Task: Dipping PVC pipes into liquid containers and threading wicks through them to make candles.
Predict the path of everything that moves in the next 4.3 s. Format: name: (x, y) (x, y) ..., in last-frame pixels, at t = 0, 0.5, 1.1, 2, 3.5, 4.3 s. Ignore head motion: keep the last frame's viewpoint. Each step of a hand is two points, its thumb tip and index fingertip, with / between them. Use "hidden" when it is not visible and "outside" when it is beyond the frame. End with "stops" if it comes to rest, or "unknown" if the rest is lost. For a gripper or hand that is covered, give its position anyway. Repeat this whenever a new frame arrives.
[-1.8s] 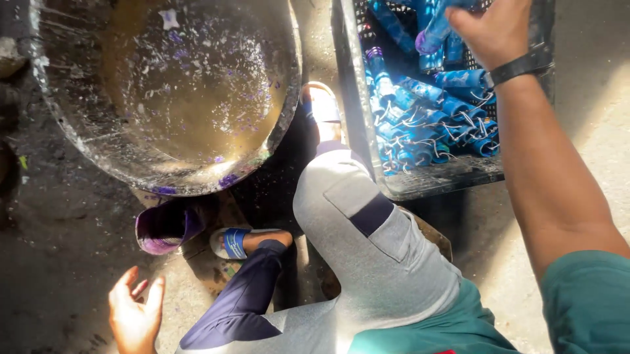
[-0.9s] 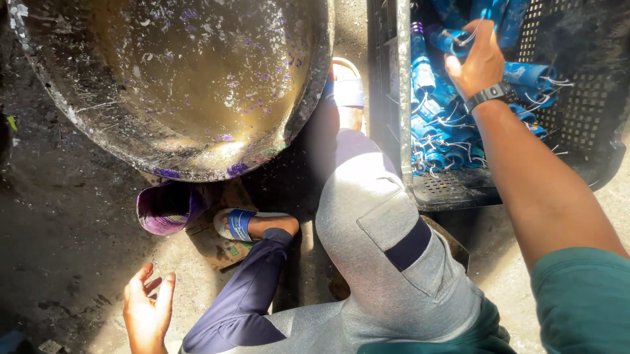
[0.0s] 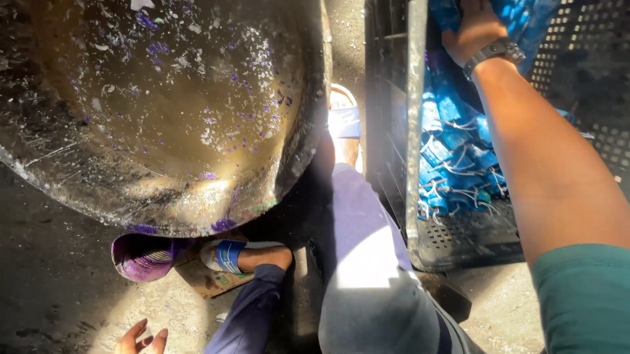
blue PVC pipe mold with wick: hidden hidden (538, 21) outside outside outside
left hand: (164, 332)/(143, 321) (169, 326)/(149, 316) outside/(142, 340) outside outside outside
right hand: (448, 34)/(465, 1) (434, 39)/(445, 4) (532, 27)/outside outside outside outside

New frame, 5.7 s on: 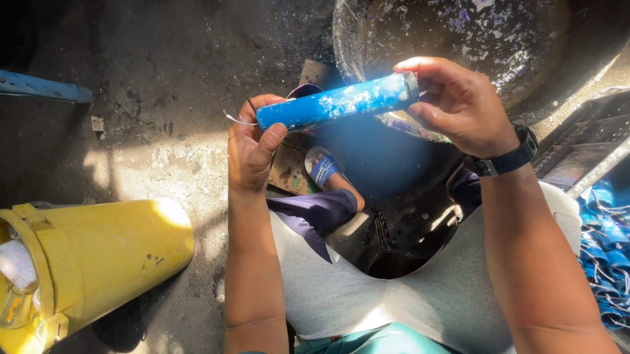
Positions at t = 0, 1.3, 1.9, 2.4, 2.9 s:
blue PVC pipe mold with wick: (337, 103) (304, 94) (313, 99) (287, 87) (277, 83)
left hand: (282, 127)/(281, 103) (302, 93)/(287, 80) (309, 103)/(302, 93) (279, 85)/(264, 70) (269, 78)/(253, 70)
right hand: (408, 108)/(400, 72) (505, 49)/(488, 28) (494, 43)/(485, 23) unknown

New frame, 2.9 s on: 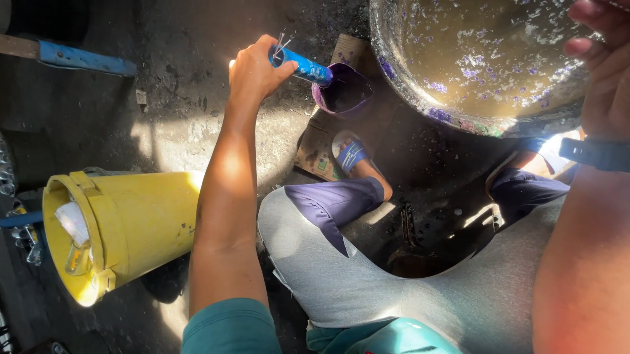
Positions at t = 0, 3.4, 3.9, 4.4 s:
blue PVC pipe mold with wick: (301, 67) (346, 80) (312, 73) (339, 55)
left hand: (293, 62)/(276, 53) (339, 81)/(332, 68) (299, 72)/(289, 57) (327, 55)/(319, 34)

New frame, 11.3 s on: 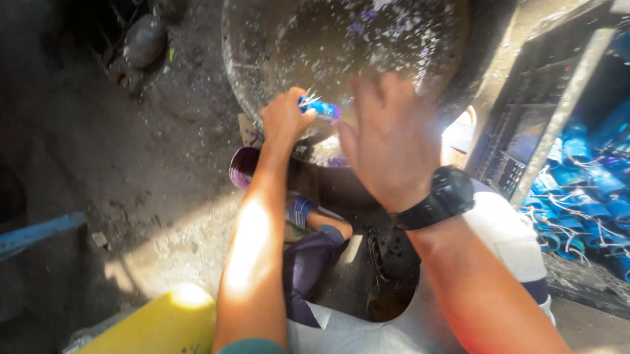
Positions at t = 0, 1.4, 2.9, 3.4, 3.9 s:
blue PVC pipe mold with wick: (319, 108) (270, 144) hidden outside (603, 91)
left hand: (307, 113)/(303, 96) (256, 165)/(244, 136) (264, 239)/(235, 209) (270, 225)/(244, 198) (283, 215)/(256, 192)
right hand: (340, 123)/(355, 80) (296, 189)/(287, 149) unknown

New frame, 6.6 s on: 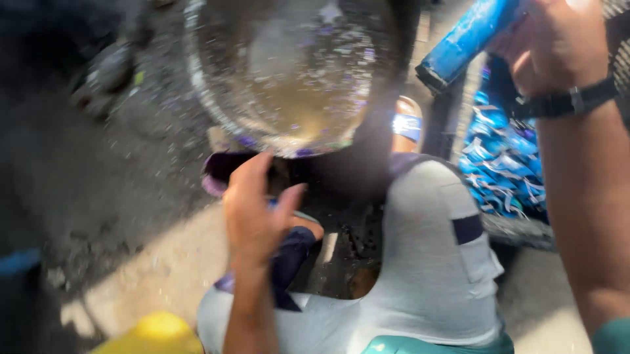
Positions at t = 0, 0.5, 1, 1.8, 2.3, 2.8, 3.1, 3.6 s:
blue PVC pipe mold with wick: (469, 37) (287, 116) (289, 108) (238, 149) (226, 161) (243, 161) (184, 169) (221, 161)
left hand: (298, 186)/(268, 154) (272, 192)/(231, 175) (279, 173)/(237, 157) (276, 174)/(220, 150) (257, 171)/(218, 163) (244, 170)/(207, 160) (193, 166)/(166, 164) (226, 164)/(211, 160)
right hand: outside (295, 93)/(299, 96) (294, 80)/(306, 88) (239, 156)/(224, 141) (227, 181)/(220, 156) (260, 169)/(227, 136) (269, 128)/(261, 91) (269, 129)/(259, 97)

